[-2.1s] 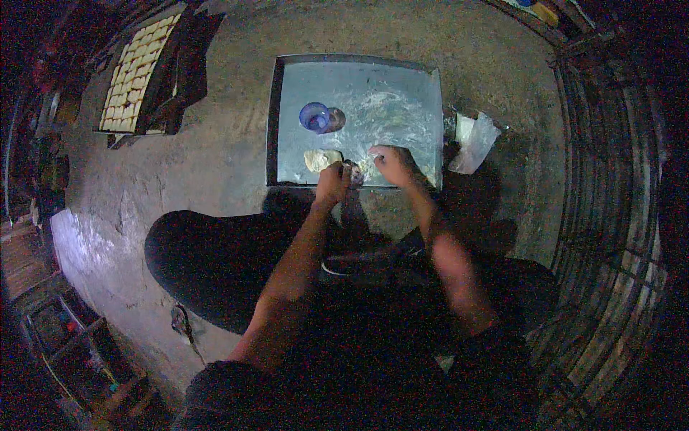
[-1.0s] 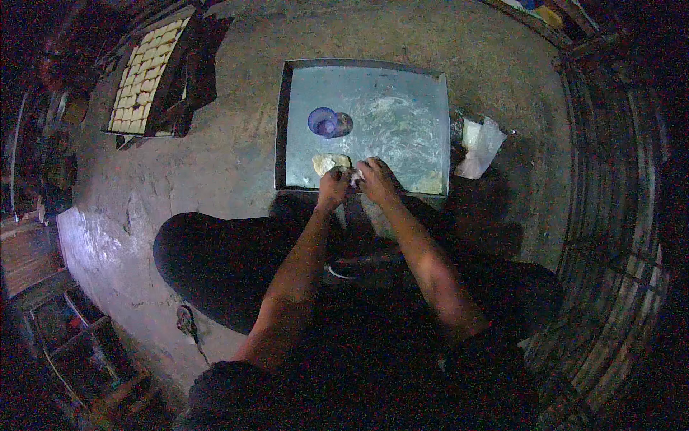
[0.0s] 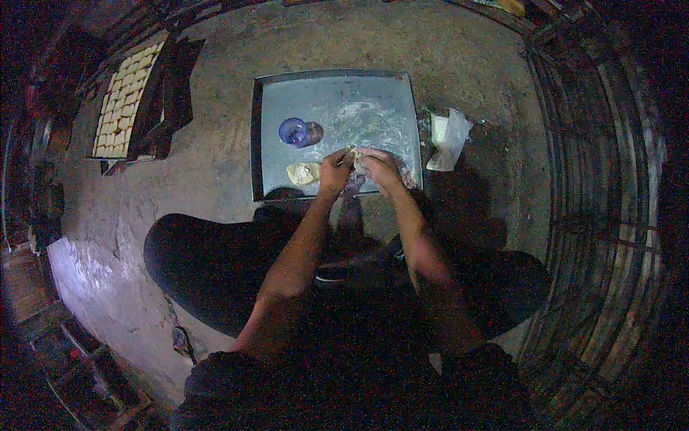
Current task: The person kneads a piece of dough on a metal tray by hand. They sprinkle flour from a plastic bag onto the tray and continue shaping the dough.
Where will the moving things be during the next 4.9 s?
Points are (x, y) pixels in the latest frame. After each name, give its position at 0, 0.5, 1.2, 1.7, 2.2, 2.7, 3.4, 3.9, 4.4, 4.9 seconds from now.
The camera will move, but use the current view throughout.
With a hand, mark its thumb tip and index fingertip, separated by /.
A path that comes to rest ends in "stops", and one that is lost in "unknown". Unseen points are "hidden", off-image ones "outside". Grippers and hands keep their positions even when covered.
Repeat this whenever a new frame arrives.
left hand: (352, 155)/(355, 157) (346, 156)/(352, 155) (309, 176)/(292, 159) (304, 169)/(287, 167) (299, 170)/(290, 175) (315, 165)/(311, 170) (347, 159)/(350, 172) (320, 167)/(313, 178) (300, 171)/(293, 178) (304, 175)/(286, 173)
right hand: (361, 156)/(356, 151) (351, 161)/(360, 148) (353, 162)/(354, 157) (361, 160)/(362, 158) (358, 153)/(357, 150) (376, 141)/(363, 141) (372, 146)/(375, 143) (337, 163)/(338, 162) (326, 167)/(328, 158) (311, 160)/(323, 126)

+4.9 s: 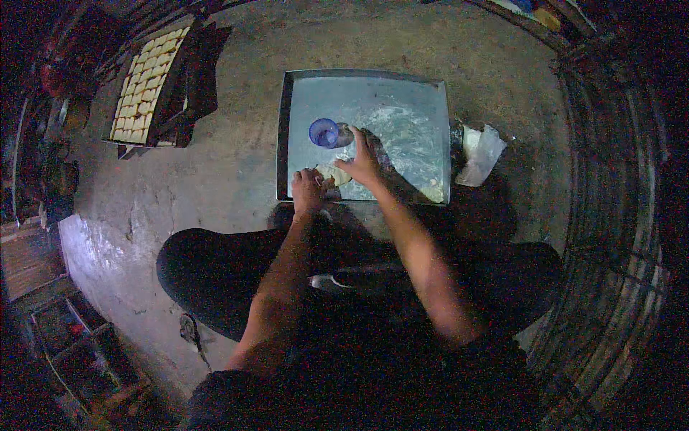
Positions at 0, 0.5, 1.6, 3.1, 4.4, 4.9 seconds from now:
pale yellow dough lump: (333, 175) (334, 174) (308, 165) (311, 150) (314, 145) (292, 141)
blue plastic cup: (324, 133) (326, 134) (397, 158) (402, 165) (401, 163) (353, 130)
left hand: (328, 178)/(309, 173) (334, 183)/(317, 171) (311, 162)/(315, 160) (320, 154)/(319, 143) (325, 148)/(320, 136) (303, 143)/(303, 133)
right hand: (337, 163)/(352, 128) (324, 153)/(337, 119) (398, 173)/(406, 142) (404, 179)/(408, 148) (405, 178)/(408, 147) (352, 148)/(363, 118)

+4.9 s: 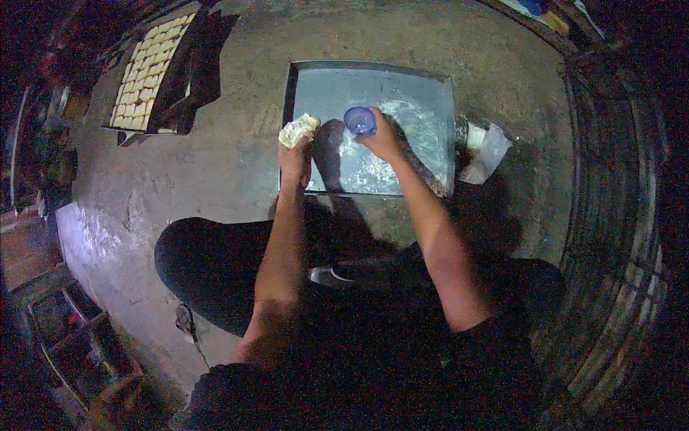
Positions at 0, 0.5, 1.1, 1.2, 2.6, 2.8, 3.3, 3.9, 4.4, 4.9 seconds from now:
pale yellow dough lump: (298, 130) (300, 136) (314, 135) (315, 134) (312, 140) stops
blue plastic cup: (360, 122) (343, 118) stops
left hand: (308, 133)/(308, 124) (309, 138)/(302, 128) (324, 137)/(320, 128) (324, 137)/(320, 127) (321, 140)/(318, 131) (318, 143)/(315, 135) stops
right hand: (357, 140)/(369, 110) (358, 161)/(355, 148) (397, 165)/(396, 153) (401, 165)/(400, 152) (413, 154)/(410, 144) (407, 141)/(408, 128) (405, 154)/(399, 143) (421, 158)/(417, 146) (402, 157)/(399, 147) (394, 164)/(393, 153)

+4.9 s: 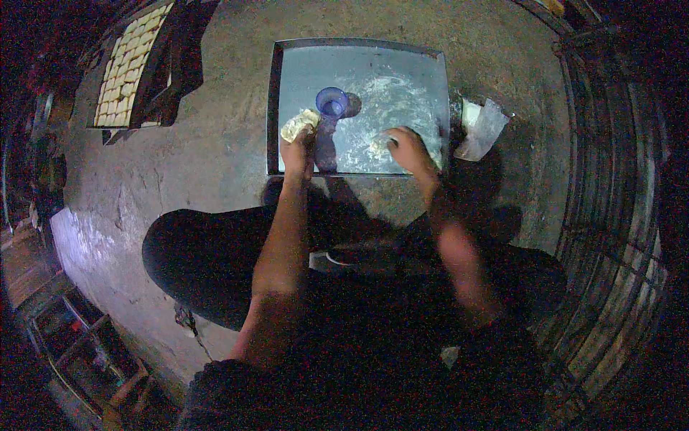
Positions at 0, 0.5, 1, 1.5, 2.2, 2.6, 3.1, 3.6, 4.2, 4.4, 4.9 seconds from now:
pale yellow dough lump: (299, 125) (302, 125) (305, 126) (303, 128) (303, 128) (303, 129) (321, 129) (348, 128) (356, 125) (360, 124) (374, 121)
left hand: (308, 128)/(303, 119) (311, 127)/(307, 117) (313, 130)/(307, 121) (312, 130)/(306, 121) (311, 130)/(305, 122) (311, 133)/(305, 124) (329, 133)/(323, 124) (355, 132)/(354, 120) (354, 123)/(357, 116) (355, 122)/(358, 115) (363, 114)/(371, 113)
right hand: (388, 145)/(387, 135) (385, 150)/(380, 141) (379, 153)/(375, 146) (388, 158)/(386, 147) (379, 159)/(375, 150) (376, 143)/(373, 134) (392, 138)/(387, 133) (368, 127)/(361, 119) (367, 133)/(378, 117) (379, 130)/(380, 118) (390, 117)/(386, 108)

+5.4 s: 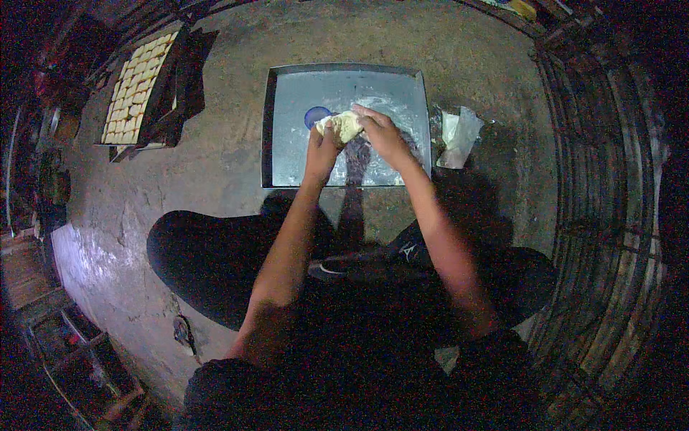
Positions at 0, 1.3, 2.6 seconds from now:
pale yellow dough lump: (340, 126) (353, 124) (360, 125)
left hand: (329, 123)/(337, 122) (348, 121)/(348, 118) (334, 116)/(354, 120)
right hand: (357, 121)/(353, 108) (359, 124)/(361, 106) (351, 132)/(367, 103)

